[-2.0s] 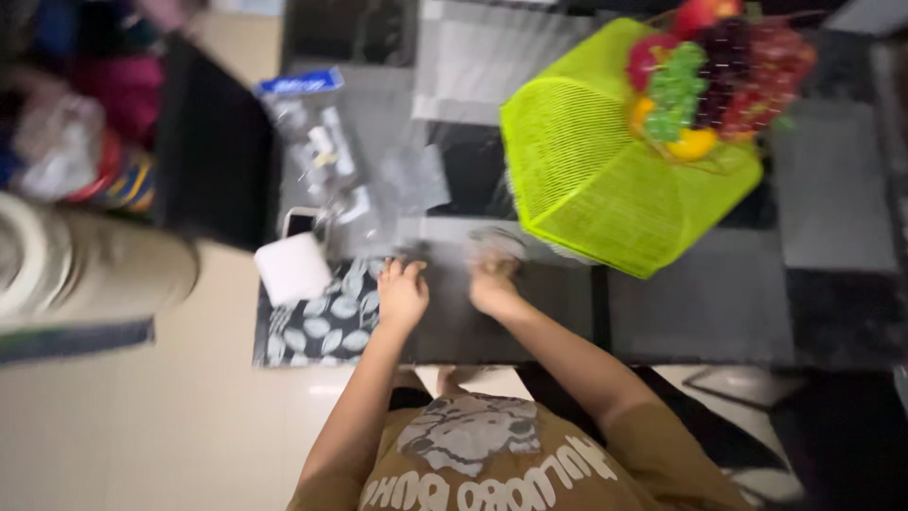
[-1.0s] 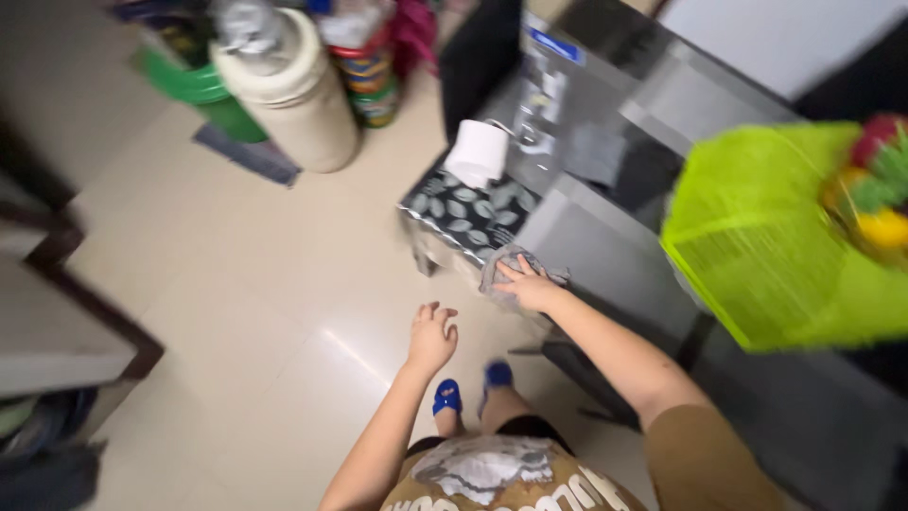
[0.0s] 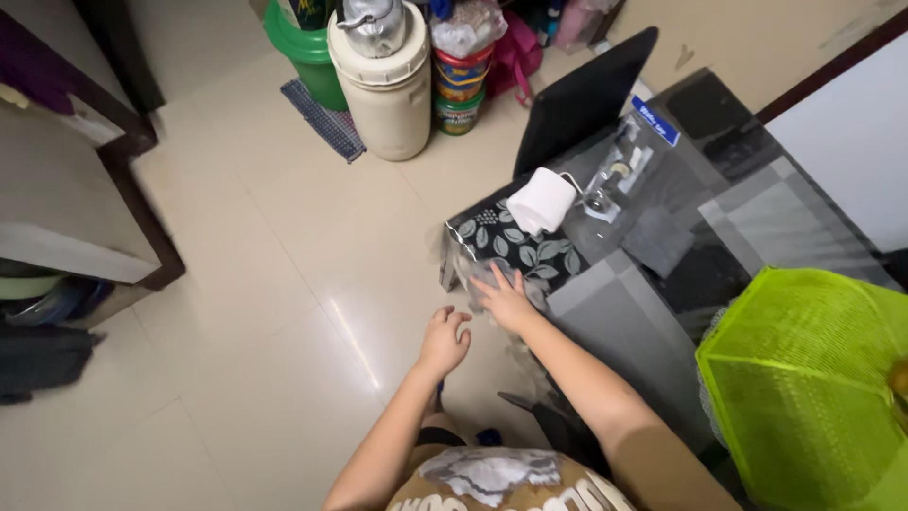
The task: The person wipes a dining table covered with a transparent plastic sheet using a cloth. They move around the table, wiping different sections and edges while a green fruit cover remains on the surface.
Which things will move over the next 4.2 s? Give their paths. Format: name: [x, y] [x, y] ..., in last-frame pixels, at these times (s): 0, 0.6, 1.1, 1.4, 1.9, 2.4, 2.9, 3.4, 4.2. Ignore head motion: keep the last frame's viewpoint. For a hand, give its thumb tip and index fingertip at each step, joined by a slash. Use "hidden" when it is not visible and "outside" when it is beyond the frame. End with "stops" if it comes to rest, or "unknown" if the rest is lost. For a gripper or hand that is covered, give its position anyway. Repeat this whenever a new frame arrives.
gray cleaning cloth: [495, 285] [450, 233] [566, 376] [647, 472] outside outside outside outside outside
left hand: [467, 332]/[467, 318] [441, 293]/[443, 280] [549, 352]/[555, 336] [636, 426]/[645, 409] outside outside outside outside outside
right hand: [490, 307]/[483, 308] [457, 255]/[444, 251] [568, 406]/[546, 399] outside/[628, 495] outside outside outside outside outside

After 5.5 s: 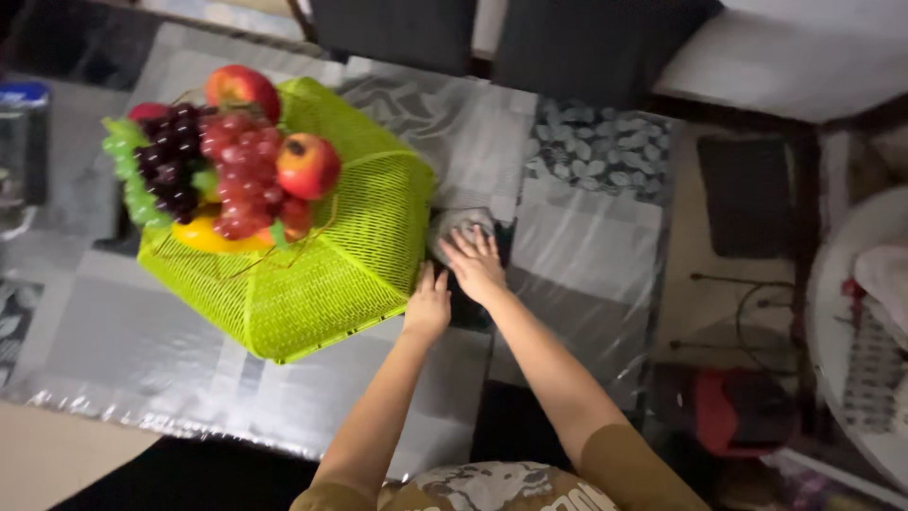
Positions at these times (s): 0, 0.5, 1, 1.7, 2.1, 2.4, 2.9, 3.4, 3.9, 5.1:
gray cleaning cloth: [463, 231] [414, 254] [576, 217] [650, 147] [665, 253] [657, 350] [637, 448] [602, 481] [607, 498] outside
transparent plastic table sheet: [333, 263] [333, 263] [333, 263] [333, 263] [333, 263] [333, 263] [333, 263] [333, 263] [333, 263] [354, 332]
left hand: [449, 293]/[441, 269] [398, 319]/[398, 299] [450, 291]/[438, 253] [544, 300]/[544, 244] [561, 334]/[565, 293] [579, 398]/[589, 360] [580, 473]/[586, 448] outside [430, 462]/[457, 443] outside
right hand: [454, 263]/[444, 240] [402, 295]/[389, 270] [529, 223]/[531, 214] [622, 155]/[639, 144] [656, 254]/[674, 253] [647, 348]/[671, 346] [621, 444]/[647, 441] [576, 508]/[586, 484] outside/[595, 500] outside

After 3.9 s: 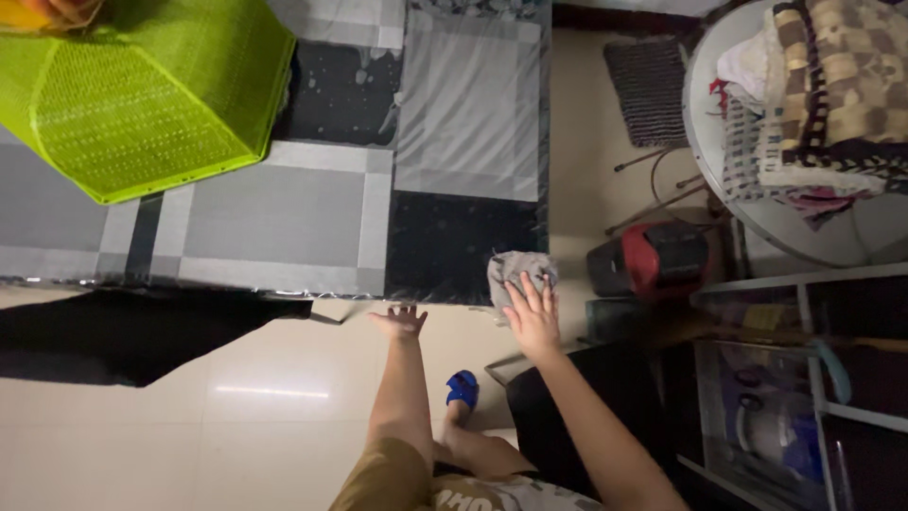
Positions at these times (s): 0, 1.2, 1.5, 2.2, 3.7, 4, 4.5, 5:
gray cleaning cloth: [521, 280] [464, 336] [479, 302] [443, 253] [321, 268] [315, 271] [312, 269] [252, 375]
transparent plastic table sheet: [270, 156] [273, 209] [272, 207] [276, 207] [286, 190] [275, 183] [284, 180] [301, 191]
left hand: [362, 312]/[391, 299] [401, 394]/[405, 395] [399, 395]/[403, 397] [396, 393]/[404, 392] [306, 357]/[316, 351] [308, 358]/[313, 353] [297, 379]/[302, 370] [248, 404]/[282, 374]
right hand: [506, 309]/[510, 284] [444, 357]/[450, 343] [472, 335]/[472, 311] [420, 290]/[424, 268] [320, 313]/[310, 290] [317, 309]/[307, 287] [316, 307]/[304, 286] [274, 400]/[258, 388]

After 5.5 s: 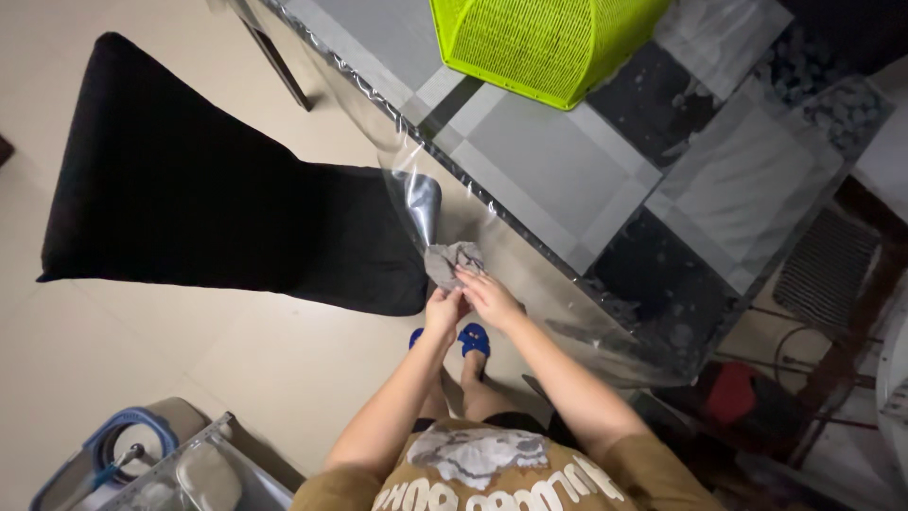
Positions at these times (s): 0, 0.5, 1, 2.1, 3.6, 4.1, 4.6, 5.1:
gray cleaning cloth: [454, 264] [454, 273] [472, 266] [443, 209] [379, 239] [400, 205] [388, 207] [408, 182]
transparent plastic table sheet: [539, 142] [553, 142] [532, 122] [477, 91] [467, 101] stops
left hand: [460, 286]/[462, 282] [451, 303]/[452, 287] [392, 213]/[421, 206] [357, 198]/[375, 194] [361, 193]/[363, 190] [361, 194]/[365, 196] stops
right hand: [468, 288]/[461, 271] [468, 310]/[455, 281] [494, 290]/[481, 263] [425, 212]/[439, 192] [375, 244]/[377, 237] [428, 210]/[413, 193] [415, 207]/[392, 193] [428, 188]/[411, 168]

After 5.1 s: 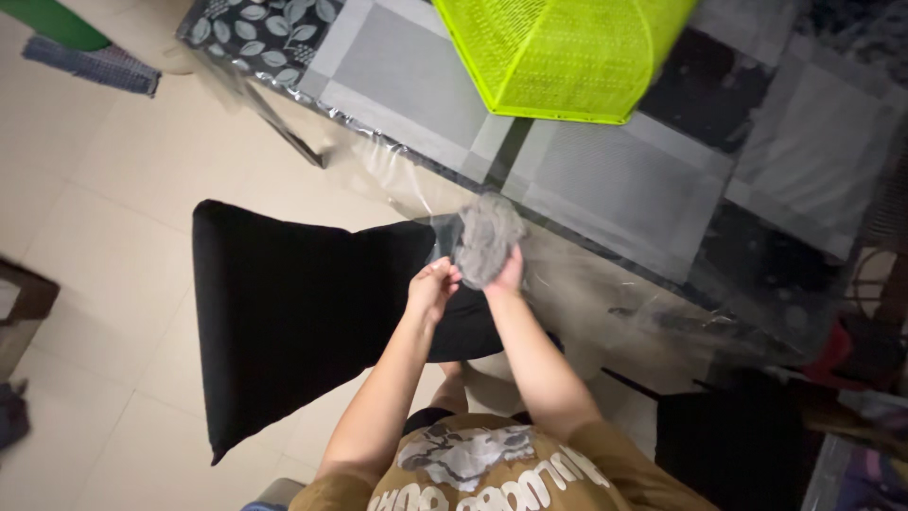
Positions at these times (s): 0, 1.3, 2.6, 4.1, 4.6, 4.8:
gray cleaning cloth: [488, 238] [553, 273] [524, 312] [571, 287] [561, 295] [608, 298]
left hand: [445, 264]/[448, 262] [448, 265]/[440, 264] [489, 278]/[484, 288] [485, 279]/[482, 288] [523, 282]/[519, 292] [518, 290]/[512, 300]
right hand: [510, 239]/[486, 224] [577, 275]/[560, 251] [544, 296]/[523, 286] [608, 291]/[592, 267] [600, 296]/[580, 275] [622, 297]/[611, 274]

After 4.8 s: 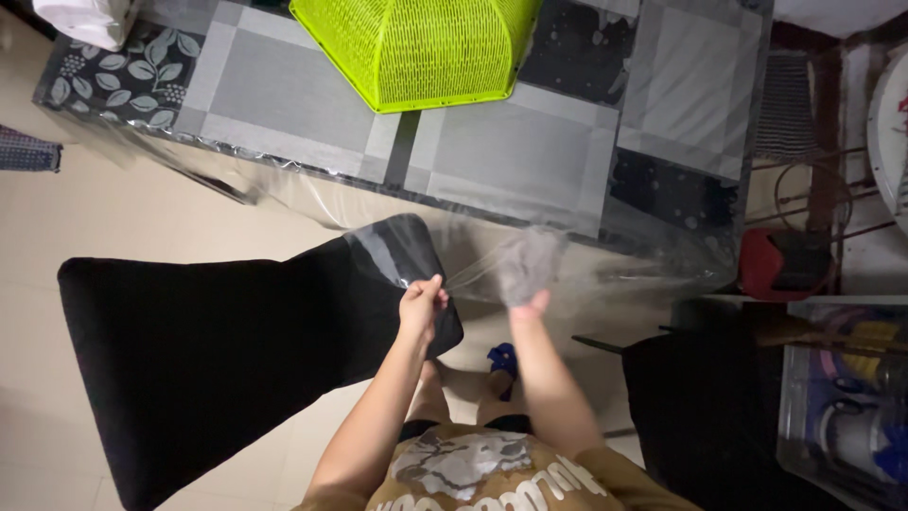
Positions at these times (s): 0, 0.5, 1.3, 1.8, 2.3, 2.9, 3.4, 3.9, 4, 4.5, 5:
gray cleaning cloth: [529, 264] [507, 258] [460, 285] [542, 299] [532, 310] [510, 313] [507, 320] [575, 335] [590, 337] [676, 274] [584, 275]
transparent plastic table sheet: [426, 121] [422, 123] [424, 127] [430, 133] [430, 143] [427, 156] [425, 133] [430, 120] [431, 115] [444, 121] [476, 149]
left hand: [439, 276]/[436, 288] [436, 282]/[432, 292] [451, 277]/[438, 269] [492, 281]/[490, 282] [490, 288]/[486, 300] [485, 290]/[480, 302] [485, 293]/[481, 302] [490, 296]/[488, 294] [500, 294]/[499, 292] [527, 293]/[535, 286] [561, 305]/[560, 298]
right hand: [542, 260]/[527, 241] [532, 256]/[515, 233] [482, 277]/[460, 273] [560, 289]/[542, 270] [556, 304]/[533, 290] [517, 297]/[509, 290] [530, 301]/[517, 299] [602, 325]/[596, 320] [615, 322]/[614, 316] [700, 260]/[707, 251] [566, 294]/[558, 283]

